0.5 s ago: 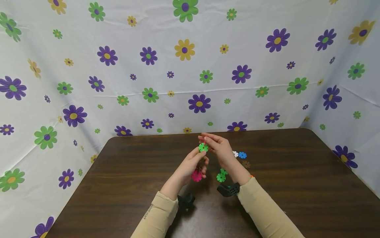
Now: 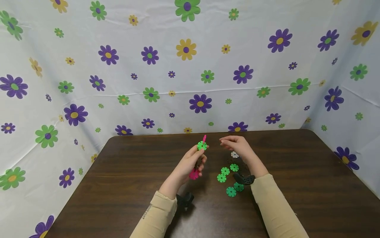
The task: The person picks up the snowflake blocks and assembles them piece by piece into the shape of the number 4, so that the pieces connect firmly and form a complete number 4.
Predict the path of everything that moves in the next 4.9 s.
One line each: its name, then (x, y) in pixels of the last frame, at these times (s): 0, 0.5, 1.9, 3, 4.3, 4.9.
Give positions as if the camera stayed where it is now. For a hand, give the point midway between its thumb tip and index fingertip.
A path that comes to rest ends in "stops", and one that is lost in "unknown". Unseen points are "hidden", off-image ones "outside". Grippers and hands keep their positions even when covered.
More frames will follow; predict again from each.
white snowflake block: (235, 155) (235, 155) (236, 155) (220, 132) (215, 136) (214, 135)
right hand: (221, 141) (235, 150) (236, 155) (220, 130) (214, 133) (214, 133)

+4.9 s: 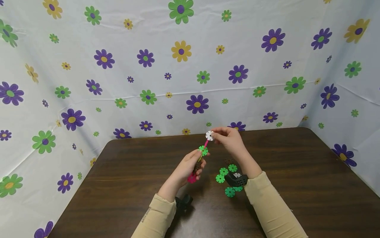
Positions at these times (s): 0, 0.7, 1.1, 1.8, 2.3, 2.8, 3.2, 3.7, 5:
multicolored snowflake block assembly: (199, 162) (199, 162) (199, 163) (197, 163) (197, 163) (199, 171) (197, 158) (182, 138) (178, 143)
pink snowflake block: (207, 143) (207, 144) (207, 145) (205, 144) (205, 145) (213, 158) (213, 151) (195, 145) (183, 158)
white snowflake block: (210, 136) (210, 136) (209, 136) (207, 137) (206, 138) (216, 153) (218, 148) (200, 147) (185, 163)
left hand: (206, 154) (206, 154) (206, 154) (204, 153) (205, 153) (205, 164) (185, 142) (181, 136) (179, 139)
right hand: (211, 134) (211, 134) (210, 134) (208, 136) (208, 138) (216, 156) (217, 148) (200, 147) (186, 168)

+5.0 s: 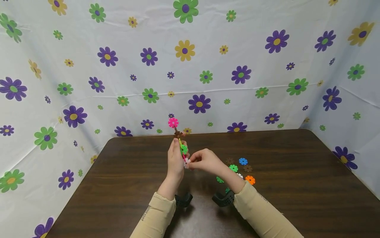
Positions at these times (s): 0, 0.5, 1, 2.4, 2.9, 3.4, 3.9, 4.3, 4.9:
blue snowflake block: (243, 161) (243, 161) (242, 162) (193, 158) (192, 161) stops
left hand: (181, 138) (182, 142) (182, 142) (185, 139) (187, 140) stops
right hand: (188, 167) (211, 163) (241, 159) (195, 155) (194, 158) (192, 159) (192, 160) (210, 161) (233, 170)

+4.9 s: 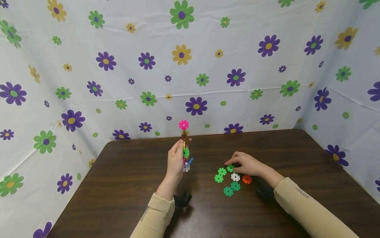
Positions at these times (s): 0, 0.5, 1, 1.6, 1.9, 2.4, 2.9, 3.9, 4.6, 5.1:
light green snowflake block: (230, 168) (231, 169) (213, 153) (194, 154) stops
right hand: (230, 169) (231, 171) (214, 153) (196, 153) (195, 154) (195, 154) (194, 154) (193, 157) (195, 156) (211, 155)

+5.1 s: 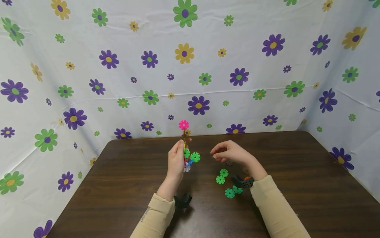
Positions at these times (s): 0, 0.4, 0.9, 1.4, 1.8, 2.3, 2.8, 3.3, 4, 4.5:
brown snowflake block: (229, 163) (229, 163) (229, 162) (229, 159) (216, 151) (205, 152) (202, 152) (198, 152) (198, 152) (201, 151)
right hand: (213, 156) (228, 159) (229, 163) (228, 161) (216, 150) (206, 151) (204, 152) (201, 153) (200, 153) (204, 149)

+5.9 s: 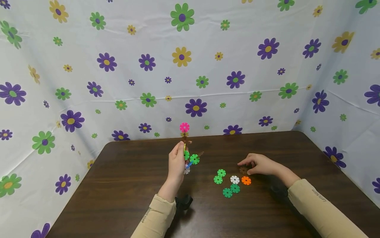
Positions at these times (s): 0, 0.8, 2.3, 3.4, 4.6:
brown snowflake block: (243, 170) (244, 164) (209, 153) stops
right hand: (244, 170) (242, 166) (210, 156) (208, 158) (242, 173)

